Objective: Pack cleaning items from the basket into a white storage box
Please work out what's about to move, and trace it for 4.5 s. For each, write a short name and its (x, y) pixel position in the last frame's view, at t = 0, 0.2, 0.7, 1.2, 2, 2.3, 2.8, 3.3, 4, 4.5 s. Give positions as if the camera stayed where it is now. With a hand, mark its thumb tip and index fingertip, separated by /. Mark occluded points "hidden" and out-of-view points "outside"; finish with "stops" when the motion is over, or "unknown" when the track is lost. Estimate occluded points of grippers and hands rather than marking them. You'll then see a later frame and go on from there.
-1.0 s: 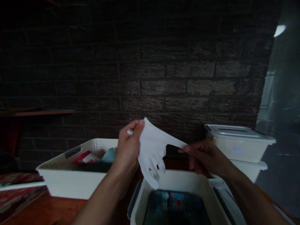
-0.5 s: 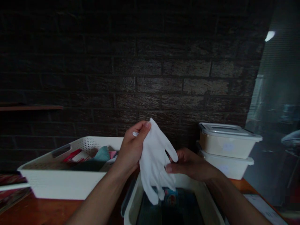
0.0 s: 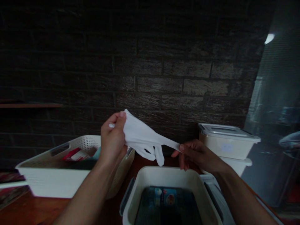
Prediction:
white fabric glove: (142, 136) (143, 141) (148, 153) (151, 150) (149, 154) (151, 153) (137, 138) (149, 148) (151, 148) (140, 141)
left hand: (127, 114)/(128, 118) (131, 114)/(132, 120) (141, 118)/(142, 126) (141, 119)/(141, 125) (138, 119)/(139, 126) (139, 120)/(140, 128) (122, 114)/(124, 120) (139, 120)/(140, 126) (141, 122)/(142, 128) (124, 115)/(124, 122)
right hand: (179, 147)/(172, 158) (178, 154)/(169, 163) (169, 162)/(165, 170) (169, 165)/(173, 170) (166, 170)/(163, 172) (170, 179)/(161, 165) (177, 159)/(172, 140) (170, 162)/(167, 147) (162, 171)/(163, 180) (169, 171)/(171, 177)

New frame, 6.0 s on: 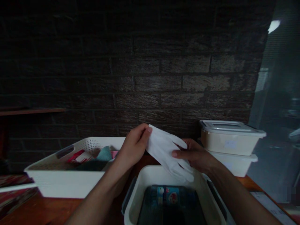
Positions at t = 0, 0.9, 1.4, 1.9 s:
white fabric glove: (166, 151) (175, 176) (179, 191) (175, 195)
left hand: (152, 129)/(150, 138) (154, 146)/(150, 156) (160, 167)/(158, 169) (161, 177)/(164, 168)
right hand: (174, 157)/(169, 152) (196, 166)/(194, 169) (200, 193)/(193, 170) (187, 192)/(178, 174)

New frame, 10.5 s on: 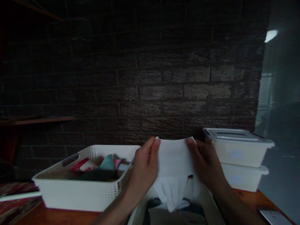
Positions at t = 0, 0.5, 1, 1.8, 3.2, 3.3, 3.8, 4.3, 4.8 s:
white fabric glove: (174, 168) (174, 172) (179, 166) (178, 168) (182, 180) (181, 183) (174, 181) (167, 180) (166, 175)
left hand: (160, 142)/(160, 153) (162, 143)/(163, 143) (169, 145)/(173, 154) (168, 145)/(167, 162) (169, 148)/(171, 153) (173, 150)/(173, 154) (161, 141)/(161, 149) (167, 146)/(166, 154) (160, 140)/(160, 148)
right hand: (186, 143)/(182, 154) (176, 150)/(172, 158) (184, 143)/(179, 148) (181, 148)/(174, 152) (176, 158)/(170, 166) (176, 160)/(171, 171) (176, 159)/(180, 178) (170, 183)/(170, 187) (174, 181)/(175, 188)

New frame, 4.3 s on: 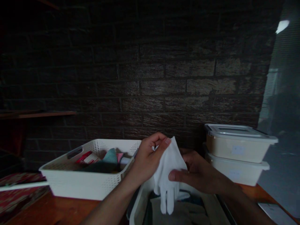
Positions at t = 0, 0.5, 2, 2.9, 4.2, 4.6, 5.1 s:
white fabric glove: (169, 172) (168, 167) (155, 166) (145, 143) (152, 159) (154, 158) (154, 157)
left hand: (170, 139)/(168, 147) (162, 134)/(162, 141) (159, 133)/(156, 143) (130, 119)/(132, 124) (149, 127)/(150, 136) (146, 125)/(147, 133) (144, 125)/(146, 134)
right hand: (172, 175)/(172, 179) (176, 173)/(177, 180) (173, 177)/(162, 170) (179, 156)/(174, 164) (168, 177)/(164, 174) (169, 177)/(172, 184) (172, 177)/(173, 183)

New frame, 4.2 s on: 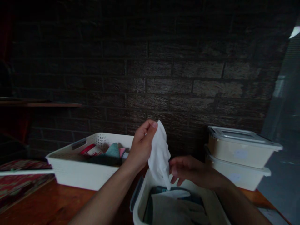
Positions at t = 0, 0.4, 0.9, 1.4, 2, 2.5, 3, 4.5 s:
white fabric glove: (159, 155) (160, 154) (161, 153) (163, 152) (154, 140) (165, 152) (153, 142) (185, 177)
left hand: (158, 124)/(158, 132) (155, 122)/(154, 130) (154, 122)/(154, 130) (153, 123)/(154, 130) (140, 117)/(141, 124) (153, 124)/(154, 131) (140, 117)/(142, 124) (173, 150)/(172, 153)
right hand: (173, 173)/(167, 171) (174, 174)/(176, 181) (177, 174)/(177, 180) (177, 176)/(176, 182) (181, 164)/(182, 171) (175, 178)/(177, 183) (176, 186)/(179, 190) (195, 168)/(197, 173)

